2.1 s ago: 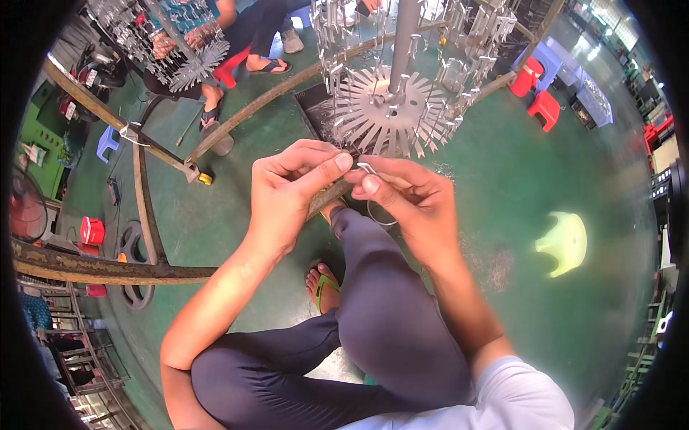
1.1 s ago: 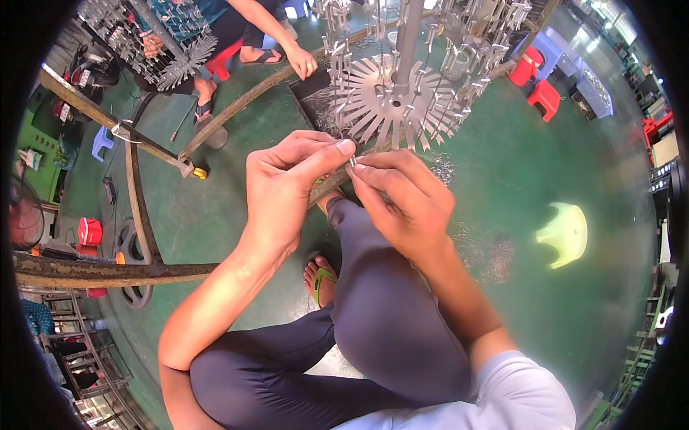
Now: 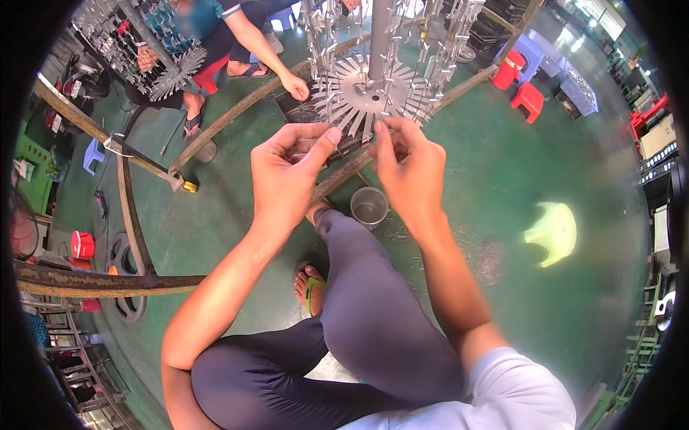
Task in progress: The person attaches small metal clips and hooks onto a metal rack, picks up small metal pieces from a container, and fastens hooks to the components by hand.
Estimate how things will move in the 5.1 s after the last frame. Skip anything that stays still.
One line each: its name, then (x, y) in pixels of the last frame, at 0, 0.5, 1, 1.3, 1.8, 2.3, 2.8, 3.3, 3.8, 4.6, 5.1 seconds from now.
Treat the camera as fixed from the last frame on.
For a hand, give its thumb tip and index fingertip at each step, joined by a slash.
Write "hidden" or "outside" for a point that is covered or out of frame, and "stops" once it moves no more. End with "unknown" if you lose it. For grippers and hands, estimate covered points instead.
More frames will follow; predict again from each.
small silver metal clip: (379, 121) (379, 154) (370, 160) (376, 158) hidden hidden hidden hidden hidden (360, 141) (381, 145)
left hand: (336, 135)/(331, 133) (325, 140)/(308, 115) (327, 160)/(305, 135) (368, 170)/(364, 158) (381, 154)/(379, 137) (360, 152)/(354, 133) (347, 149)/(342, 135) (348, 145)/(344, 132) (354, 138)/(353, 125) (353, 147)/(353, 134) (372, 142)/(369, 127)
right hand: (380, 130)/(382, 128) (377, 159)/(389, 156) (364, 171)/(378, 170) (358, 176)/(382, 177) (395, 163)/(395, 159) (443, 205)/(446, 202) (422, 278)/(426, 264) (441, 334)/(442, 324) (390, 322)/(391, 311) (403, 285)/(411, 283) (389, 166)/(394, 150)

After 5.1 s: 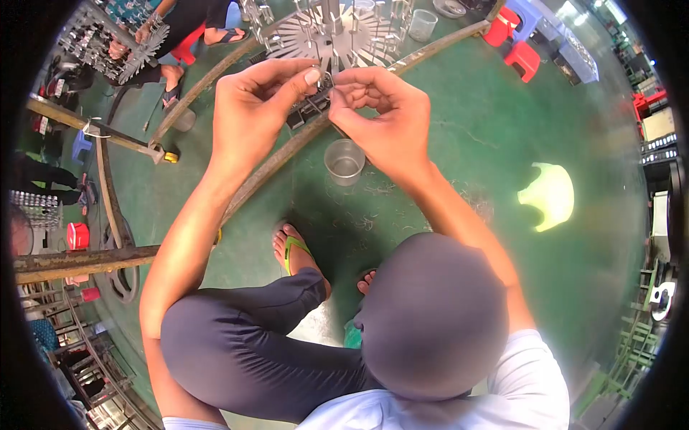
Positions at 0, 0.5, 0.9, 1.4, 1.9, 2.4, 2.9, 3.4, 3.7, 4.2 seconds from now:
small silver metal clip: (325, 80) (317, 86) (316, 83) (305, 71) (327, 57) (359, 70) (351, 83) hidden hidden hidden
left hand: (313, 77)/(313, 63) (306, 83)/(307, 70) (305, 98)/(302, 87) (303, 87)/(302, 81) (305, 57)/(319, 59) (325, 53)/(341, 61) (327, 88)/(340, 90) (294, 98)/(294, 90) (296, 111)/(303, 108) (307, 203)/(301, 205)
right hand: (336, 101)/(339, 83) (325, 104)/(327, 87) (321, 89)/(324, 74) (303, 63)/(317, 67) (328, 44)/(339, 50) (352, 51)/(365, 58) (368, 71)/(382, 80) (312, 117)/(333, 109) (322, 89)/(340, 91) (360, 87)/(365, 84)

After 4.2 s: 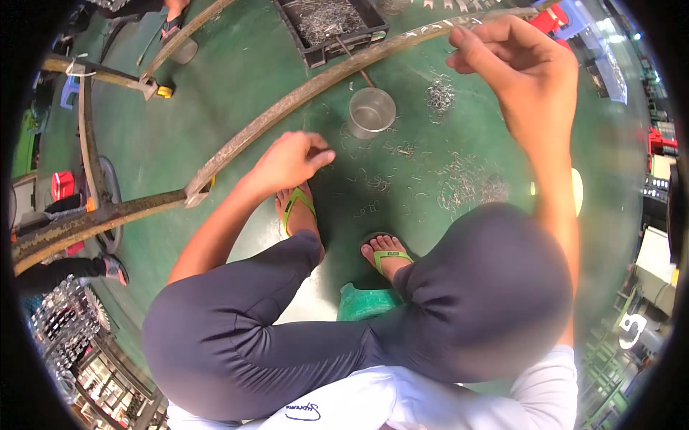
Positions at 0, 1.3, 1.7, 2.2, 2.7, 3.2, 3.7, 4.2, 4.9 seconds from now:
clear plastic cup: (370, 112) (370, 112) (370, 112) (370, 112) (370, 112) (370, 112) (370, 112) (378, 127) (390, 132)
small silver metal clip: hidden hidden (456, 82) (451, 68) (424, 48) (400, 42) (397, 41) (392, 43) (441, 64)
left hand: (329, 157)/(319, 157) (260, 184)/(253, 192) (447, 96)/(442, 75) (435, 77)/(447, 53) (410, 53)/(418, 28) (392, 47)/(393, 18) (389, 45)/(396, 21) (383, 47)/(393, 25) (437, 75)/(439, 56)
right hand: (460, 40)/(462, 39) (479, 74)/(487, 92) (456, 94)/(457, 104) (450, 89)/(443, 80) (415, 130)/(408, 122) (377, 126)/(377, 124) (356, 116)/(352, 111) (366, 130)/(362, 124) (396, 131)/(395, 129)

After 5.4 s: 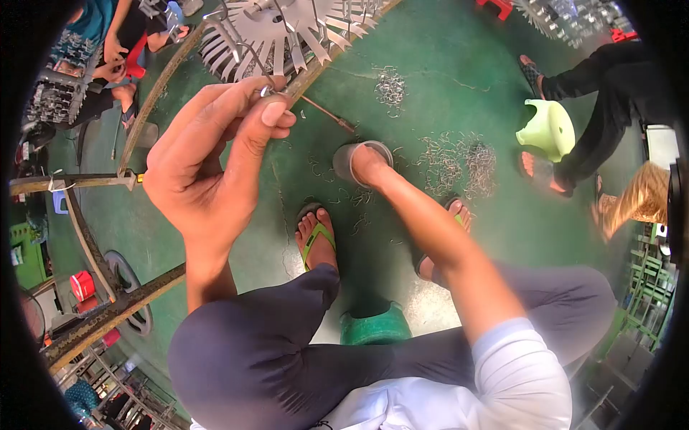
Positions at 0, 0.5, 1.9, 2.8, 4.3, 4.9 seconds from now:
clear plastic cup: (360, 163) (355, 160) (361, 142) (373, 148) hidden (372, 178)
small silver metal clip: (266, 92) (252, 95) (238, 107) (251, 110) (255, 145) (264, 158)
left hand: (270, 103)/(268, 77) (260, 107)/(256, 84) (244, 111)/(238, 88) (255, 119)/(252, 87) (238, 147)/(248, 127) (246, 169)/(252, 136)
right hand: (355, 166)/(351, 163) (344, 171)/(344, 161) (400, 116)/(398, 111) (366, 153)/(364, 152) (278, 190)/(286, 169) (282, 202)/(284, 183)

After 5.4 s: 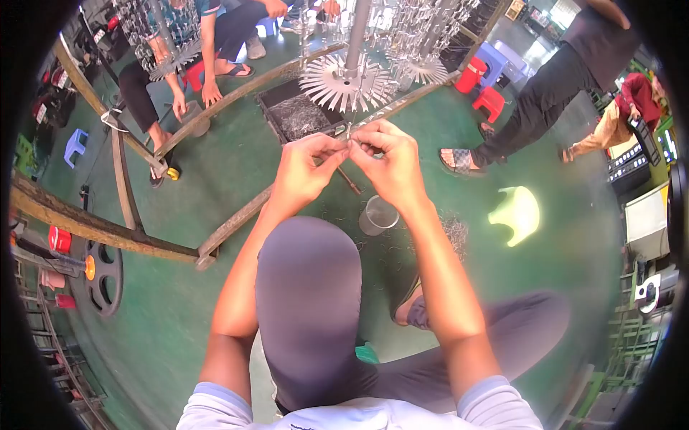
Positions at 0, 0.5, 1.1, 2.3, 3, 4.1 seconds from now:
small silver metal clip: (348, 137) (342, 124) (350, 118) (358, 108) (353, 107) hidden
left hand: (344, 155)/(343, 147) (340, 129)/(339, 122) (338, 108)/(334, 106) (346, 99)/(354, 102) (343, 102)/(352, 106) (314, 221)/(320, 229)
right hand: (354, 146)/(354, 138) (347, 108)/(351, 113) (350, 92)/(357, 96) (371, 97)/(375, 102) (367, 99)/(375, 104) (324, 170)/(328, 168)

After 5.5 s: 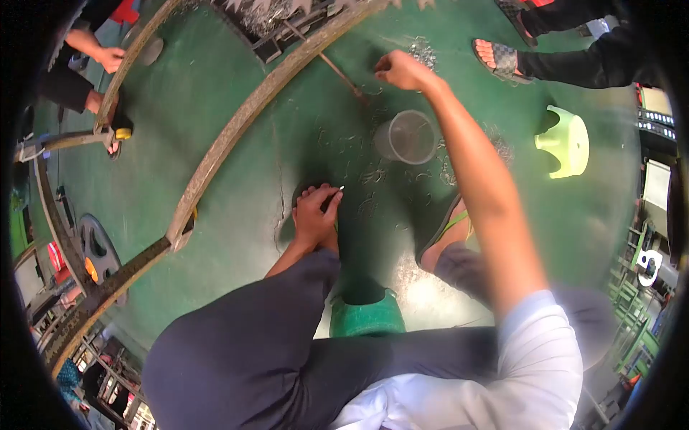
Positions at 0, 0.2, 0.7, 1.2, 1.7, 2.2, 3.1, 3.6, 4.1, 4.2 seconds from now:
small silver metal clip: (341, 188) (340, 188) (321, 180) (323, 182) (323, 180) (326, 181) (322, 179) (318, 209) (321, 200) (321, 200)
thin wire hook: hidden hidden hidden hidden hidden (373, 183) (393, 165) (395, 171) (464, 158) (464, 156)
left hand: (339, 196)/(336, 191) (339, 194)/(335, 191) (322, 186)/(323, 185) (324, 186)/(325, 185) (324, 185)/(326, 186) (326, 187)/(328, 186) (324, 184)/(324, 184) (320, 214)/(322, 209) (325, 207)/(323, 202) (324, 206)/(323, 202)
right hand: (377, 75)/(375, 70) (365, 85)/(366, 81) (355, 200)/(358, 187) (366, 218)/(385, 187) (386, 181)/(394, 174) (374, 185)/(380, 184) (394, 170)/(391, 165) (397, 181)/(396, 176) (462, 160)/(463, 158) (464, 156)/(465, 154)

